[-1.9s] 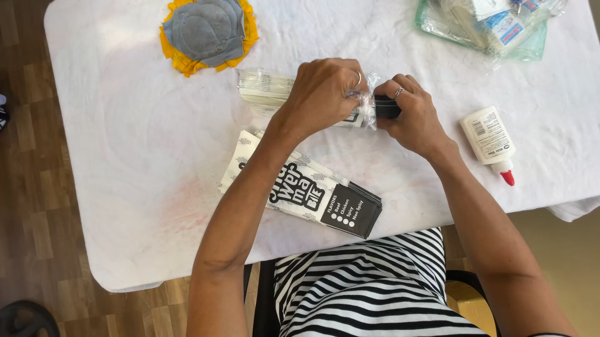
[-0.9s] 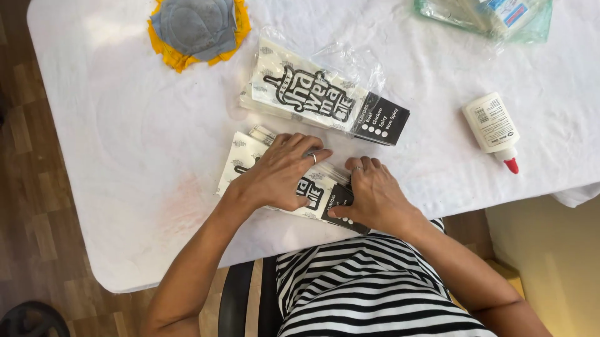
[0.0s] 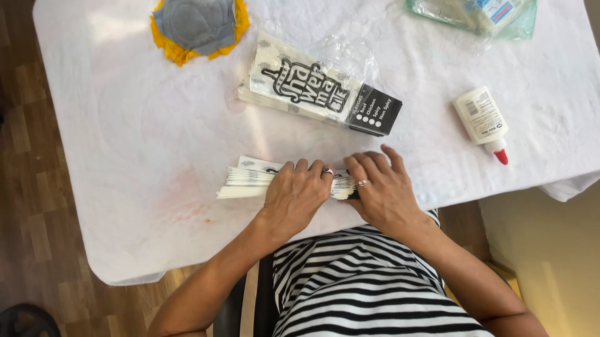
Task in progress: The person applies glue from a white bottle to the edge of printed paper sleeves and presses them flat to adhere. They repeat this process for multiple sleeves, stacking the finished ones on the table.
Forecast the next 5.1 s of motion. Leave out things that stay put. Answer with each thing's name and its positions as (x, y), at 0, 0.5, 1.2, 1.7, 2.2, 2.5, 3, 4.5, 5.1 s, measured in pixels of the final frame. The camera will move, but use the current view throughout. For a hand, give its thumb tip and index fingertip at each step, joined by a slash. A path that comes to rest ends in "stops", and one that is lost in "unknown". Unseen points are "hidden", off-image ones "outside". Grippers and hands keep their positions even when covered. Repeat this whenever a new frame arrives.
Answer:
clear plastic bag of printed sleeves: (321, 88) (321, 88) (318, 94) (318, 89) (322, 96) (322, 97) (316, 93) (312, 79) (307, 78)
stack of printed paper sleeves: (292, 182) (374, 117) (503, 104) (482, 76) (417, 68) (425, 67) (434, 63) (405, 48) (377, 42)
left hand: (309, 188)/(318, 178) (396, 140)/(380, 122) (370, 93)/(350, 39) (328, 63)/(344, 60) (326, 62)/(320, 51) (322, 68)/(352, 45) (339, 26)/(352, 19) (392, 9)/outside (392, 21)/outside
right hand: (344, 199)/(347, 159) (433, 222)/(435, 148) (527, 154)/(534, 154) (516, 107)/(536, 76) (468, 91)/(462, 69) (466, 76)/(464, 59) (469, 73)/(471, 59) (441, 58)/(446, 41) (416, 52)/(416, 34)

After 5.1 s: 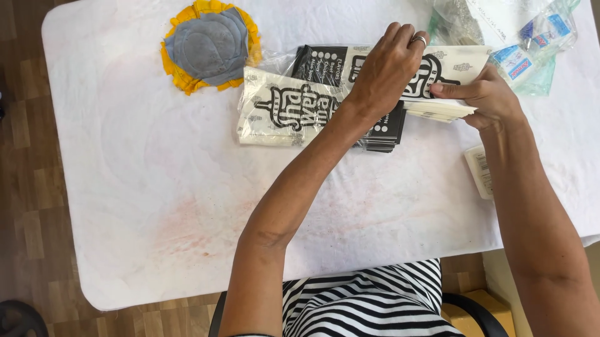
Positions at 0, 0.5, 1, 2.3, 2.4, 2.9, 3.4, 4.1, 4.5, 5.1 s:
clear plastic bag of printed sleeves: (317, 105) (318, 110) (324, 119) (322, 113) (321, 113) (322, 113) (311, 112) (309, 115) (318, 116) (389, 99)
stack of printed paper sleeves: (392, 77) (389, 81) (383, 88) (341, 79) (340, 78) (340, 77) (327, 76) (312, 79) (324, 85) (347, 100)
left hand: (409, 55)/(421, 35) (376, 23)/(362, 3) (342, 67)/(308, 74) (371, 62)/(351, 39) (368, 59)/(351, 36) (271, 59)/(277, 55) (375, 64)/(355, 40) (368, 35)/(354, 9) (370, 81)/(343, 63) (340, 88)/(292, 22)
right hand: (431, 90)/(433, 71) (427, 93)/(431, 82) (429, 97)/(428, 82) (374, 78)/(380, 71) (373, 77)/(381, 71) (378, 79)/(383, 71) (365, 79)/(370, 69) (393, 41)/(407, 23) (346, 145)/(387, 93) (451, 108)/outside

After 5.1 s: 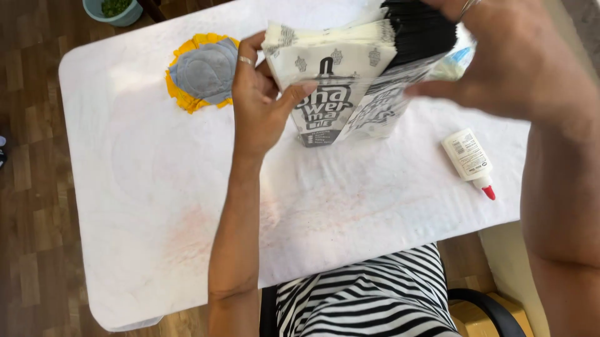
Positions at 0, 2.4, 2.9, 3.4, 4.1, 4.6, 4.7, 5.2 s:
clear plastic bag of printed sleeves: (356, 89) (273, 63) (279, 52) (308, 32) stops
stack of printed paper sleeves: (323, 94) (274, 33) (275, 21) (308, 1) stops
fanned stack of printed sleeves with open flaps: hidden outside hidden hidden (309, 155) (313, 140) (311, 135) (329, 130)
left hand: (317, 84)/(273, 37) (246, 40)/(235, 40) (237, 23)/(229, 27) (318, 29)/(310, 14) (296, 135)/(303, 119) (297, 127)/(302, 117) (297, 116)/(305, 109) (305, 127)/(309, 120)
right hand: (406, 90)/(420, 4) outside unknown

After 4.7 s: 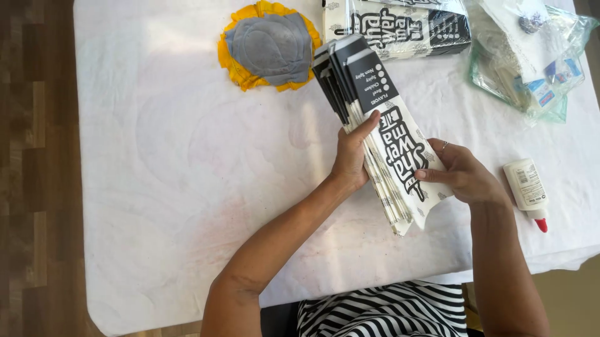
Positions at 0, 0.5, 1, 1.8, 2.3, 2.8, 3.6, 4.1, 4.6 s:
fanned stack of printed sleeves with open flaps: (380, 136) (395, 133) (408, 114) (410, 111) (418, 117) stops
white glue bottle with red tip: (526, 188) (526, 188) (526, 188) (520, 177) (577, 185) (574, 221) (564, 212) (527, 206) (427, 200)
printed paper shawarma sleeve: hidden hidden hidden hidden (430, 151) (429, 181) (436, 180) stops
left hand: (379, 114)/(382, 107) (382, 127)/(385, 120) (372, 130)/(343, 83) (382, 145)/(387, 91) (404, 173)/(414, 163) (412, 207)/(412, 194) (406, 180)/(402, 183) (408, 178)/(400, 181) (408, 173)/(406, 177)
right hand: (418, 175)/(407, 154) (431, 168)/(424, 150) (439, 104)/(417, 78) (505, 188)/(512, 184) (574, 186)/(572, 181) (565, 226)/(581, 225) (552, 215)/(576, 223) (517, 213)/(538, 213) (417, 211)/(436, 195)

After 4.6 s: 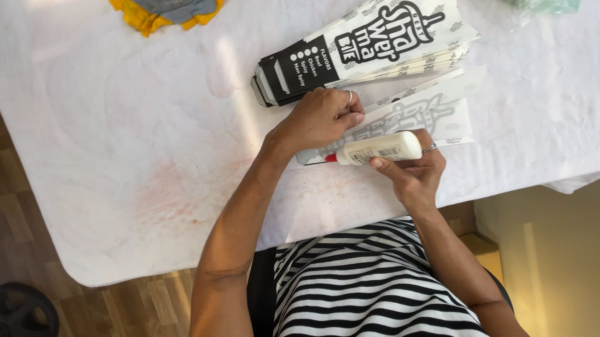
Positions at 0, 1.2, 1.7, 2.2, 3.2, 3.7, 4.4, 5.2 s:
white glue bottle with red tip: (377, 150) (543, 115) (543, 115) (543, 115) (449, 145) (566, 134) (402, 147) (546, 116)
printed paper shawarma sleeve: (389, 124) (380, 128) (311, 156) (223, 131) stops
printed paper shawarma sleeve: hidden hidden (397, 65) (391, 122) (395, 121) (395, 120) (392, 122) (390, 125)
left hand: (357, 119)/(354, 124) (377, 205)/(357, 163) (271, 188)/(268, 178) (316, 144)/(307, 129) (354, 141)/(351, 142) (351, 135)/(341, 144) (344, 123)/(344, 128) (361, 180)/(366, 152)
right hand: (372, 161)/(395, 141) (457, 142)/(497, 107) (401, 81)/(395, 73) (529, 127)/outside (431, 159)/(458, 143) (548, 140)/(599, 146) (385, 161)/(409, 139) (484, 132)/(542, 102)

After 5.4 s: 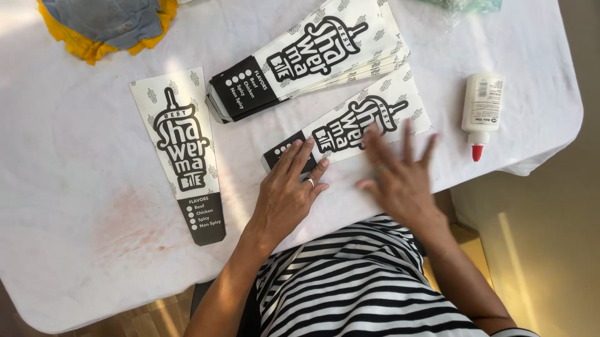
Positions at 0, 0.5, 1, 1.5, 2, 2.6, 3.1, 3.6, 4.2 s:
white glue bottle with red tip: (482, 108) (482, 108) (482, 108) (506, 106) (417, 146) (505, 119) (466, 120) (319, 156) (510, 107)
printed paper shawarma sleeve: (347, 129) (351, 193) (181, 157) stops
left hand: (328, 184)/(329, 158) (335, 216)/(329, 213) (176, 187)/(161, 178) (319, 164)/(314, 152) (316, 159)/(313, 150) (308, 140)/(301, 151) (307, 137)/(306, 139) (303, 128)/(306, 135) (317, 164)/(319, 162)
right hand: (354, 187)/(364, 134) (357, 80)/(350, 49) (369, 147)/(368, 134) (497, 115)/(506, 112) (402, 163)/(429, 137) (486, 130)/(524, 123) (451, 134)/(490, 118) (313, 174)/(329, 148) (449, 117)/(449, 116)

